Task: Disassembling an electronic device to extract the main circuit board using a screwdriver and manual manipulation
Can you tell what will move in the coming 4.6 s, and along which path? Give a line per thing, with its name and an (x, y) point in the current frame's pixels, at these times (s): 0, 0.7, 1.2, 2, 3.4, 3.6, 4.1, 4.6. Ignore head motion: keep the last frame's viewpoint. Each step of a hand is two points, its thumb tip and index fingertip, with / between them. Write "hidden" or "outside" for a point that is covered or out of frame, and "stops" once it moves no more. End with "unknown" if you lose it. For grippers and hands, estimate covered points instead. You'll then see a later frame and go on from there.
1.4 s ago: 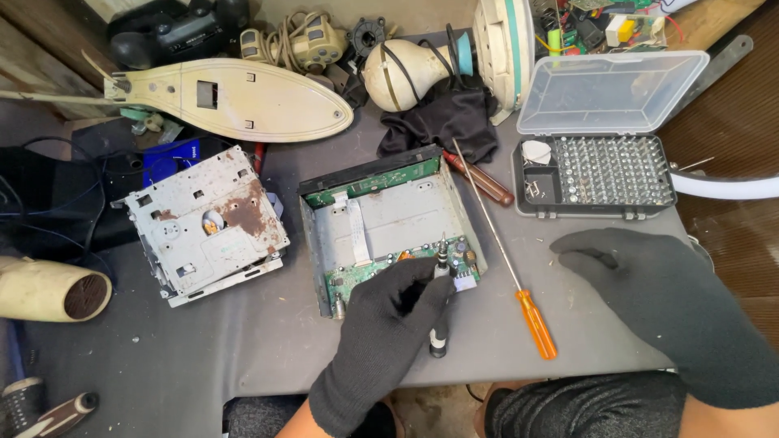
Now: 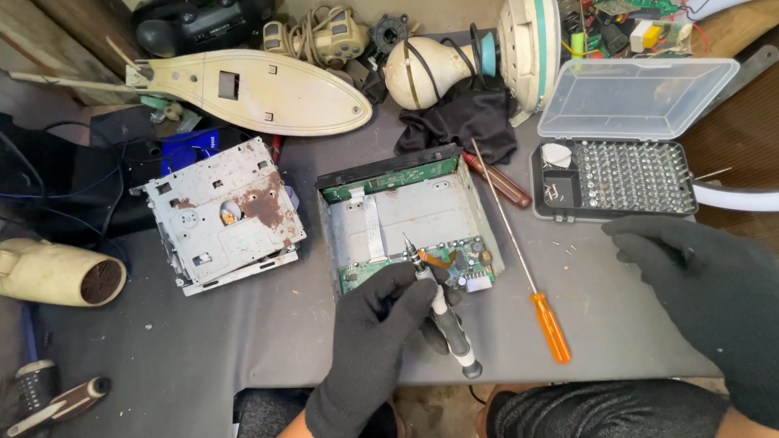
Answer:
right hand: (626, 241)/(610, 236) (597, 264)/(576, 258) (601, 263)/(577, 254) (612, 262)/(595, 256) (574, 245)/(573, 242) (556, 245)/(556, 249) (559, 244)/(556, 244) (601, 252)/(594, 257)

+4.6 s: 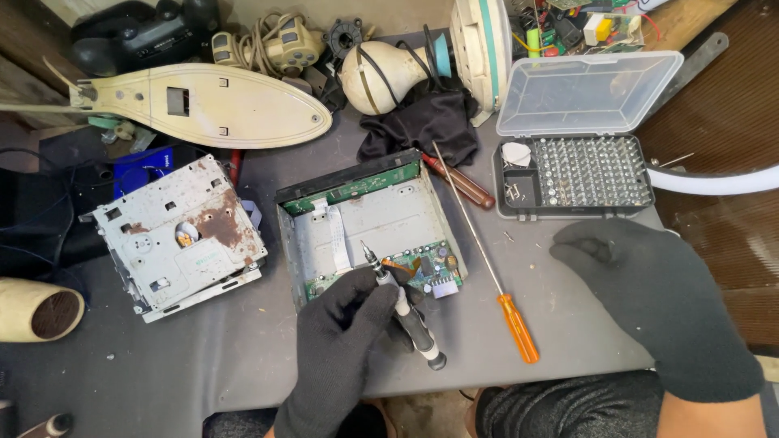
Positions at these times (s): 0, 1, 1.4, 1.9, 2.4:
right hand: (568, 248)/(563, 254) (530, 214)/(519, 208) (536, 216)/(519, 207) (569, 198)/(549, 185) (572, 245)/(565, 242)

